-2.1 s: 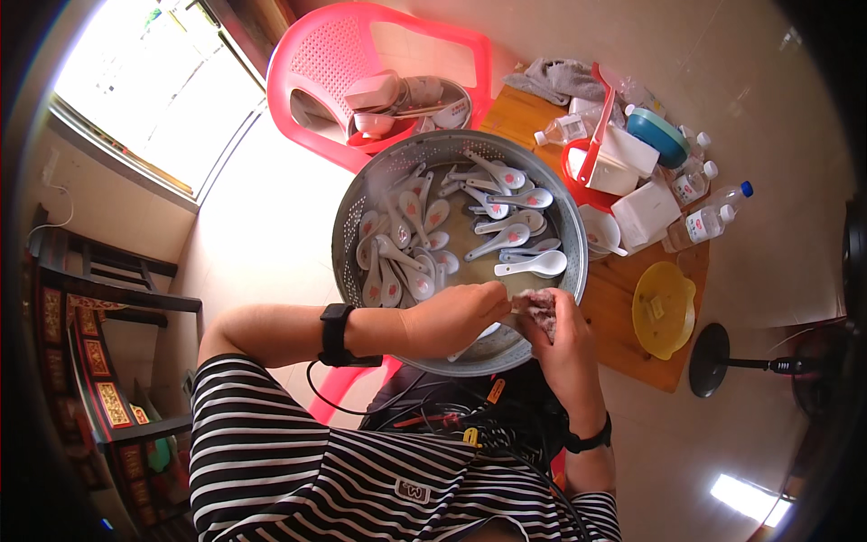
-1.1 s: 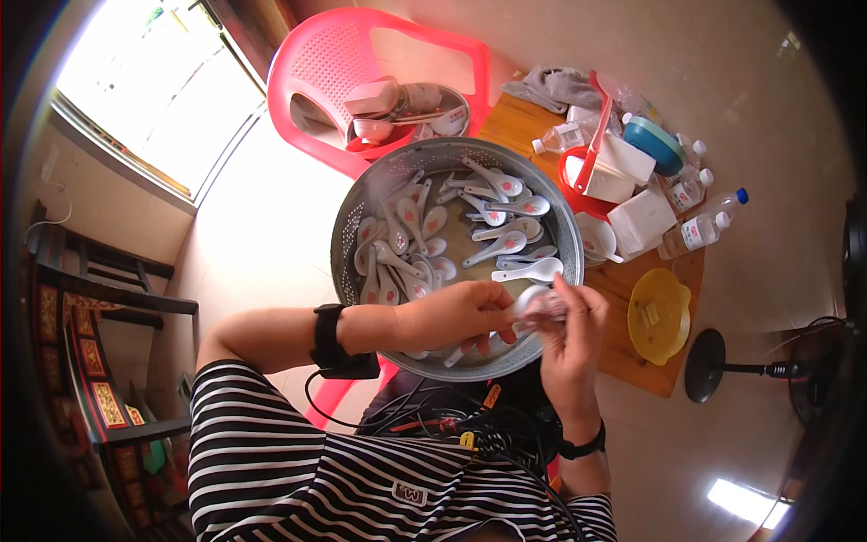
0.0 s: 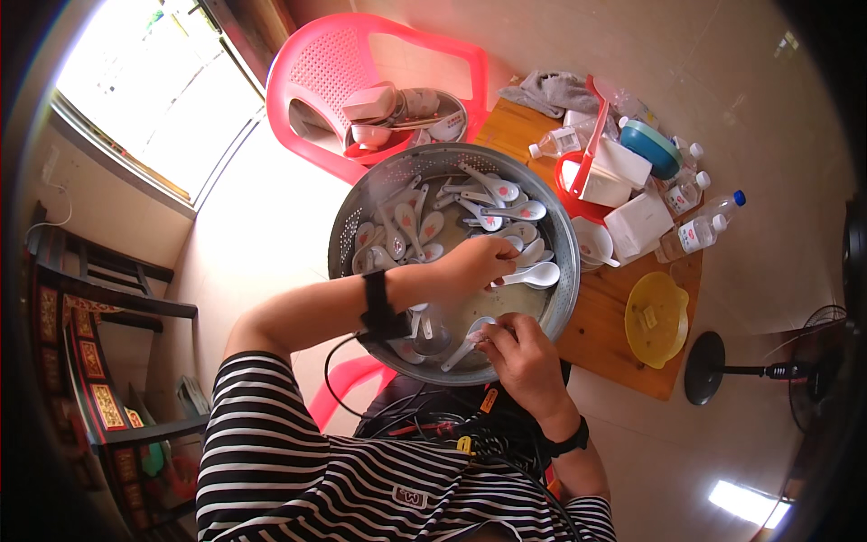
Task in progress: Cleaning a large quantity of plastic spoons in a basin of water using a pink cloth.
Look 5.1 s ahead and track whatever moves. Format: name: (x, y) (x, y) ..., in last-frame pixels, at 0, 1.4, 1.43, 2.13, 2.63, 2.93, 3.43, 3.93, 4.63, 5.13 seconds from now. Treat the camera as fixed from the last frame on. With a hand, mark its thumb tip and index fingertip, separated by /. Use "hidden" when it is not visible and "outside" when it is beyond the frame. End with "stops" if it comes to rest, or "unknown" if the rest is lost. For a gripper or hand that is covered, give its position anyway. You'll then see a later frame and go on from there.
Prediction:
pink cloth: (493, 335) (530, 337) (529, 337) (517, 332) (534, 331) (533, 323) (498, 334) (517, 346) stops
white plastic spoon: (469, 341) (477, 320) (476, 317) (494, 355) (494, 351) (489, 336) (473, 324) (489, 282) (513, 234) (475, 240)
left hand: (515, 262)/(515, 259) (451, 355)/(444, 345) (451, 352)/(444, 343) (484, 373)/(472, 378) (483, 330)/(493, 373) (491, 351)/(479, 360) (481, 314)/(479, 349) (496, 287)/(494, 273) (525, 241)/(516, 228) (490, 241)/(480, 225)
right hand: (484, 344)/(486, 326) (541, 325)/(545, 315) (540, 325)/(543, 314) (526, 312)/(523, 302) (539, 322)/(543, 308) (530, 317)/(541, 302) (495, 334)/(497, 327) (517, 321)/(520, 318) stops

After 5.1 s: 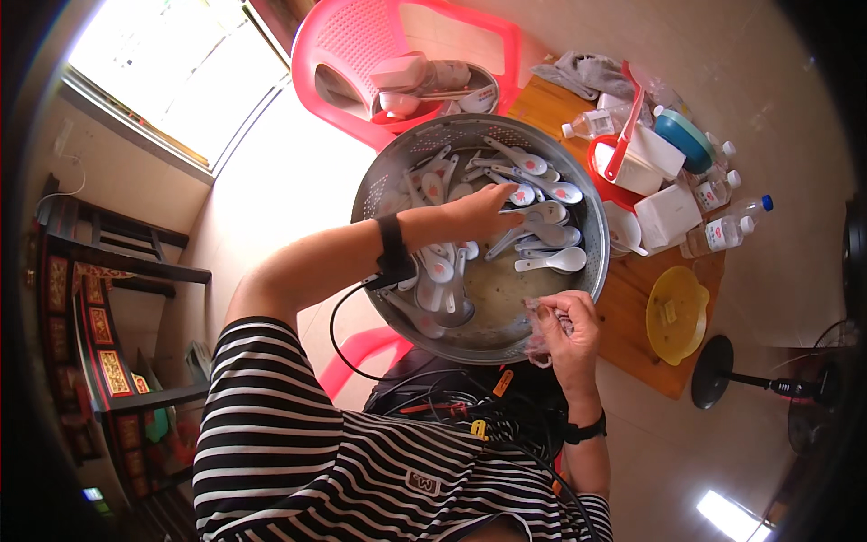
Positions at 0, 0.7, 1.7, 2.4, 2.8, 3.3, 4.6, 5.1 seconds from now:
pink cloth: (540, 329) (566, 351) (586, 309) (604, 292) (584, 327) (582, 328) (553, 294) (524, 291)
white plastic spoon: hidden hidden hidden hidden (476, 275) (477, 249) (506, 295) (496, 280)
left hand: (520, 218)/(510, 201) (366, 187)/(359, 177) (360, 204)/(358, 213) (378, 233)/(370, 232) (469, 269)/(476, 265) (459, 271)/(464, 265) (495, 303)/(488, 315) (502, 288)/(495, 299)
right hand: (539, 304)/(545, 300) (566, 325)/(578, 328) (587, 274)/(598, 275) (604, 260)/(613, 258) (584, 284)/(598, 294) (590, 290)/(599, 294) (550, 292)/(558, 270) (529, 293)/(532, 282)

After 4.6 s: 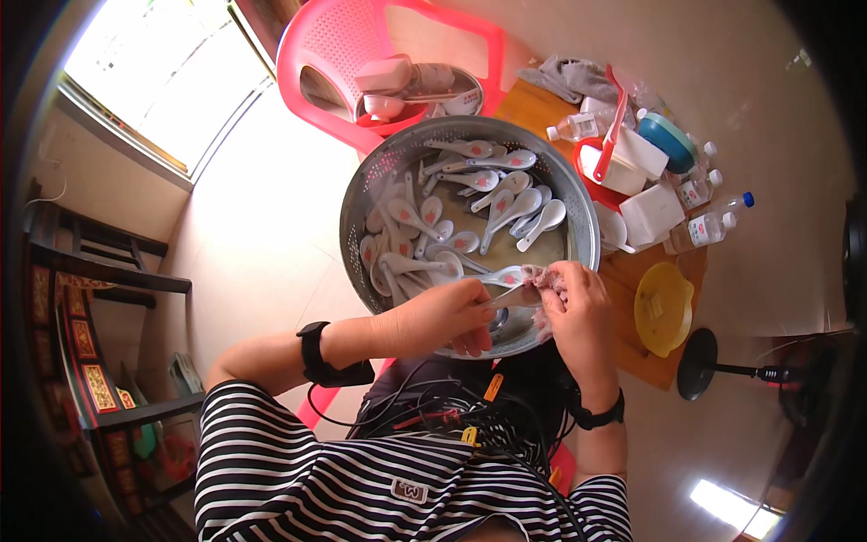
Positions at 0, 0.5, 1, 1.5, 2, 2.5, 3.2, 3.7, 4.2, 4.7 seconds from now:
pink cloth: (546, 293) (519, 291) (519, 289) (545, 288) (542, 283) (540, 285) (545, 287) (530, 284) (504, 286) (537, 307)
white plastic spoon: (512, 294) (503, 279) (516, 281) (522, 186) (519, 177) (512, 184) stops
white plastic spoon: (457, 244) (457, 244) (457, 244) (457, 244) (457, 244) (462, 238) (506, 225) (522, 271) (526, 267) (513, 248)
left hand: (492, 304)/(484, 316) (499, 289)/(490, 300) (505, 292)/(499, 299) (506, 204)/(500, 207) (517, 191)/(509, 179) (460, 241)/(459, 226) (503, 228)/(495, 226) (533, 243)/(523, 300) (522, 267)/(529, 257) (515, 241)/(512, 248)
right hand: (543, 291)/(551, 270) (524, 292)/(526, 281) (524, 285)/(528, 275) (560, 265)/(562, 261) (553, 266)/(558, 258) (553, 266)/(557, 261) (556, 269)/(560, 261) (528, 281)/(536, 275) (498, 293)/(501, 282) (549, 277)/(548, 269)

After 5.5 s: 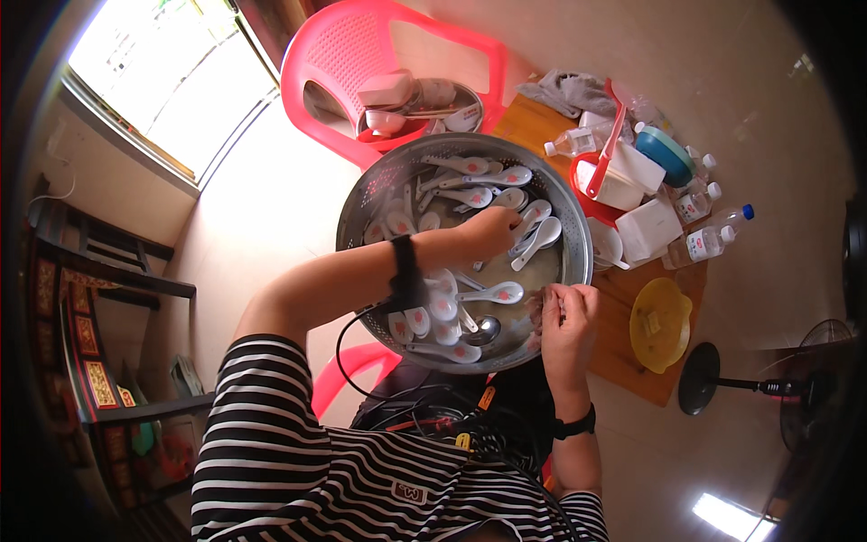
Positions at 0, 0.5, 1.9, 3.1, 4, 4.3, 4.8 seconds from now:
pink cloth: (536, 314) (536, 314) (526, 310) (558, 312) (547, 309) stops
white plastic spoon: (519, 225) (529, 210) stops
white plastic spoon: (497, 293) (497, 293) (515, 303) (535, 327) (514, 206) hidden hidden
left hand: (507, 245)/(519, 235) (517, 227)/(521, 211) (510, 295)/(495, 318) (515, 334)/(522, 333) (519, 223)/(522, 199) (452, 243)/(457, 241) (444, 243)/(450, 233)
right hand: (550, 290)/(553, 285) (549, 291)/(553, 286) (522, 302)/(527, 279) (580, 285)/(575, 290) (545, 299)/(565, 277) stops

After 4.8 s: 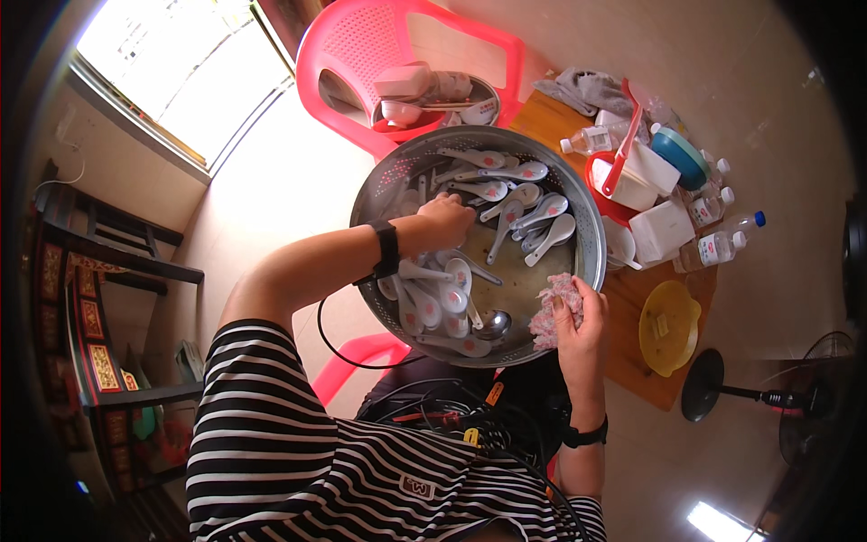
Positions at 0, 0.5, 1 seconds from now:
white plastic spoon: (451, 206) (462, 231) (498, 250)
left hand: (458, 235)/(463, 226) (448, 250)/(452, 238) (451, 262)/(465, 254)

